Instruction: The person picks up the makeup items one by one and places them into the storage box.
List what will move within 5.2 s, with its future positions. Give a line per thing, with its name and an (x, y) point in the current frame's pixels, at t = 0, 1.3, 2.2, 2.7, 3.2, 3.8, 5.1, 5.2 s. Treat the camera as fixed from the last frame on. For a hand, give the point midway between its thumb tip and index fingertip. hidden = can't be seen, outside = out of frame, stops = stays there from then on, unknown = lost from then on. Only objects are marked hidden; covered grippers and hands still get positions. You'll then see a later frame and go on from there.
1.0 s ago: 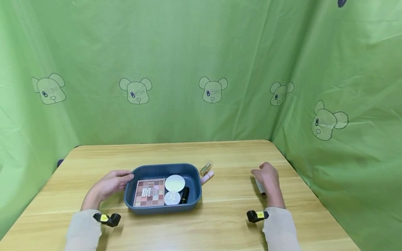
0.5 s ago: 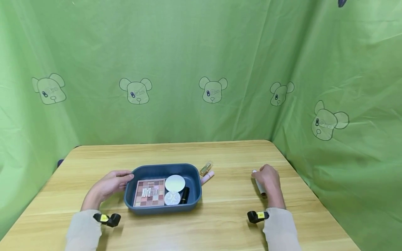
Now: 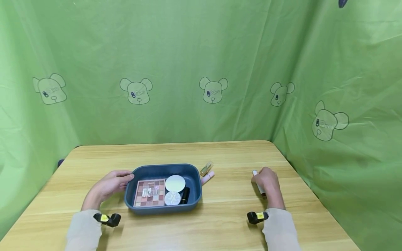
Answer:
white cosmetic tube: (259, 183) (258, 182) (253, 178) (247, 178) (242, 176) (239, 176) (232, 174) (232, 174)
right hand: (266, 178) (266, 178) (261, 174) (256, 173) (250, 172) (248, 172) (240, 169) (240, 169)

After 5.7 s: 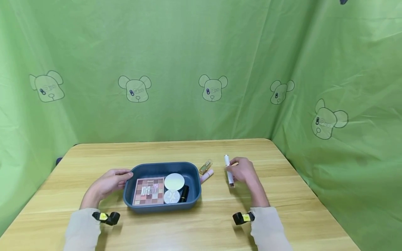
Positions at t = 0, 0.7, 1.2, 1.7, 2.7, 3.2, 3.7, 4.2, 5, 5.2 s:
white cosmetic tube: (229, 171) (225, 170) (223, 169) (217, 169) (205, 169) (201, 170) (198, 171) (195, 173) (191, 177) (191, 178)
right hand: (237, 166) (234, 165) (232, 164) (226, 163) (214, 163) (211, 160) (207, 159) (204, 160) (199, 164) (198, 165)

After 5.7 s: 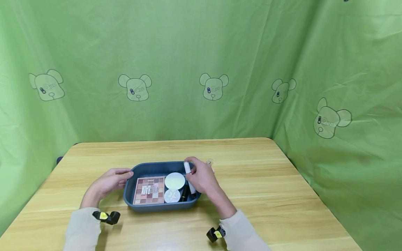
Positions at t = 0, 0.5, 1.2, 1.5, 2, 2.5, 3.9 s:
white cosmetic tube: (190, 179) (190, 184) (190, 185) (190, 186) (190, 186) (190, 188) hidden
right hand: (196, 167) (196, 170) (198, 170) (197, 170) (197, 170) (198, 172) (191, 178)

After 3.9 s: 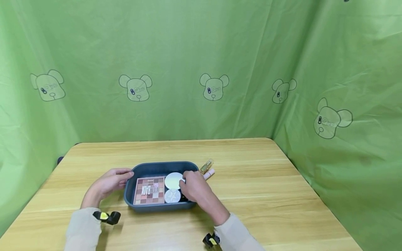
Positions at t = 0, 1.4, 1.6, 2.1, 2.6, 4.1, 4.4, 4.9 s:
right hand: (192, 178) (191, 175) (192, 173) (197, 165) (208, 159) (217, 169) (218, 171) (217, 173)

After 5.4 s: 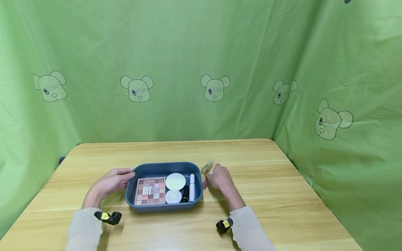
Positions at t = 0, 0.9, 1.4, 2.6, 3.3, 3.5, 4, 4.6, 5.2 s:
pink lip gloss tube: (207, 179) (211, 176) (211, 177) (211, 175) (211, 174) (211, 172) (210, 170) (209, 168) (205, 169)
right hand: (219, 176) (221, 181) (221, 182) (221, 182) (219, 177) (220, 176) (219, 171) (218, 168) (213, 167)

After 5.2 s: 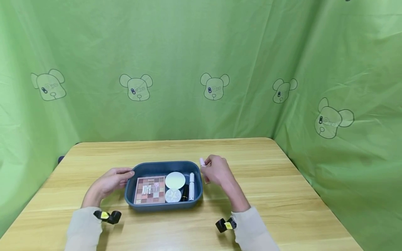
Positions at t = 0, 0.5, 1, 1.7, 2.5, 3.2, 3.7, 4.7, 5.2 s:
pink lip gloss tube: (204, 168) (199, 170) (194, 174) (185, 179) (181, 182) (180, 183) (179, 184) (178, 186) (180, 188)
right hand: (213, 167) (209, 168) (203, 171) (194, 176) (191, 180) (190, 182) (190, 183) (189, 179) (191, 176)

